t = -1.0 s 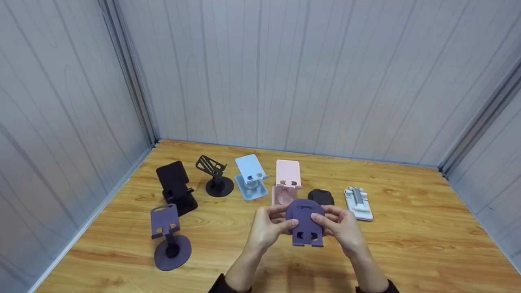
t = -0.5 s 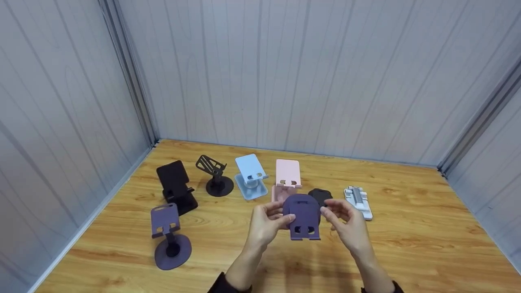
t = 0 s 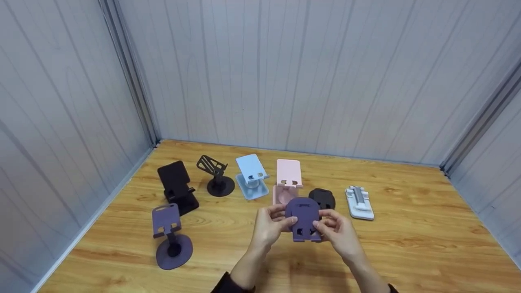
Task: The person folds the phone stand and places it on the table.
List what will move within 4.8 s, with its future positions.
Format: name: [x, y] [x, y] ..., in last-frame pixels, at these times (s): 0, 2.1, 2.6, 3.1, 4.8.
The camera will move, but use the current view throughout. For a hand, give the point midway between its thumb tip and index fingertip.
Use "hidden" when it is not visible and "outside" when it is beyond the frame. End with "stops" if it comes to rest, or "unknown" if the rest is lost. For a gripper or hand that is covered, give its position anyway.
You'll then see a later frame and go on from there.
purple round-base phone stand: [304, 219] hidden hidden [395, 212] [395, 212]
pink phone stand: [288, 180] [288, 187] [286, 187] [294, 181] [310, 203]
left hand: [291, 212] [277, 181] [277, 182] [282, 176] [298, 194]

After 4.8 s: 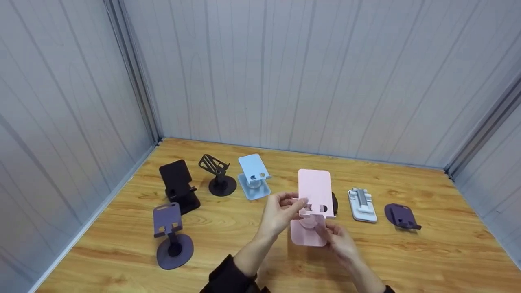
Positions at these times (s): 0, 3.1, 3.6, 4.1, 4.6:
pink phone stand: [313, 205] [316, 218] [313, 224] [314, 223] [320, 220]
left hand: [301, 196] [303, 200] [302, 206] [301, 205] [304, 209]
right hand: [309, 224] [323, 212] [318, 216] [320, 216] [328, 215]

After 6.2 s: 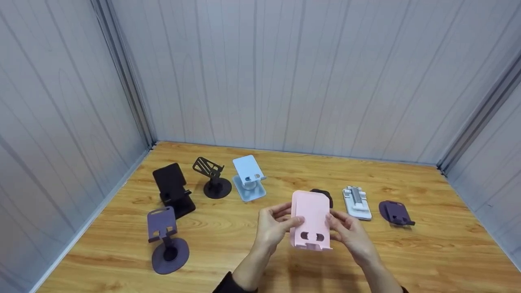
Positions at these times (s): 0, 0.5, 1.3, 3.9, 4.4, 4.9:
pink phone stand: [311, 220] [305, 216] [322, 211] hidden hidden [432, 221]
light blue phone stand: [249, 177] [249, 177] [249, 177] [267, 190] [279, 196] [287, 198]
left hand: [294, 209] [290, 207] [283, 198] [255, 192] [265, 198] [273, 200]

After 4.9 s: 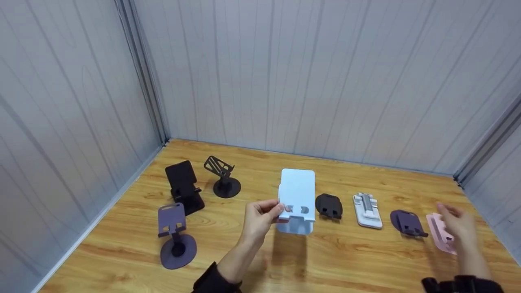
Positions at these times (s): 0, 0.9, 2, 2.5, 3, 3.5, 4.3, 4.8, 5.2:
light blue phone stand: [296, 201] [314, 208] [315, 216] [314, 221] [314, 225] [314, 230] [312, 230] [316, 235] [323, 232]
left hand: [282, 203] [300, 210] [302, 204] [301, 210] [301, 215] [302, 223] [299, 221] [305, 227] [305, 214]
right hand: [441, 204] [325, 222] [323, 228] [322, 233] unknown

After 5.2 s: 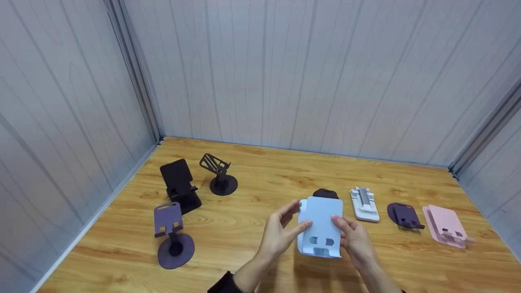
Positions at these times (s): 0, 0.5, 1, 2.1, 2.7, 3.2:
left hand: [303, 210] [311, 219] [311, 220] [309, 222] [307, 219] [302, 214]

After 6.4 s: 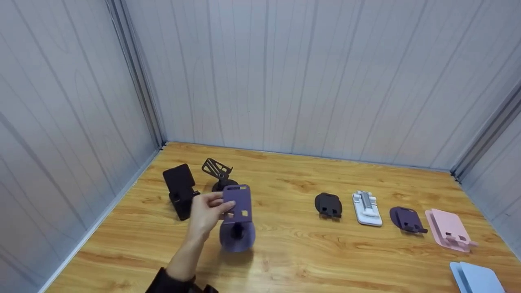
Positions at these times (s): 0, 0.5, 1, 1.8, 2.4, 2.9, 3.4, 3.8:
purple round-base phone stand: [237, 216] [266, 213] [288, 209] [312, 211] [320, 211] [323, 210] [331, 218] [327, 222]
left hand: [229, 197] [260, 192] [282, 188] [308, 191] [312, 190] [315, 194] [321, 204] [316, 211]

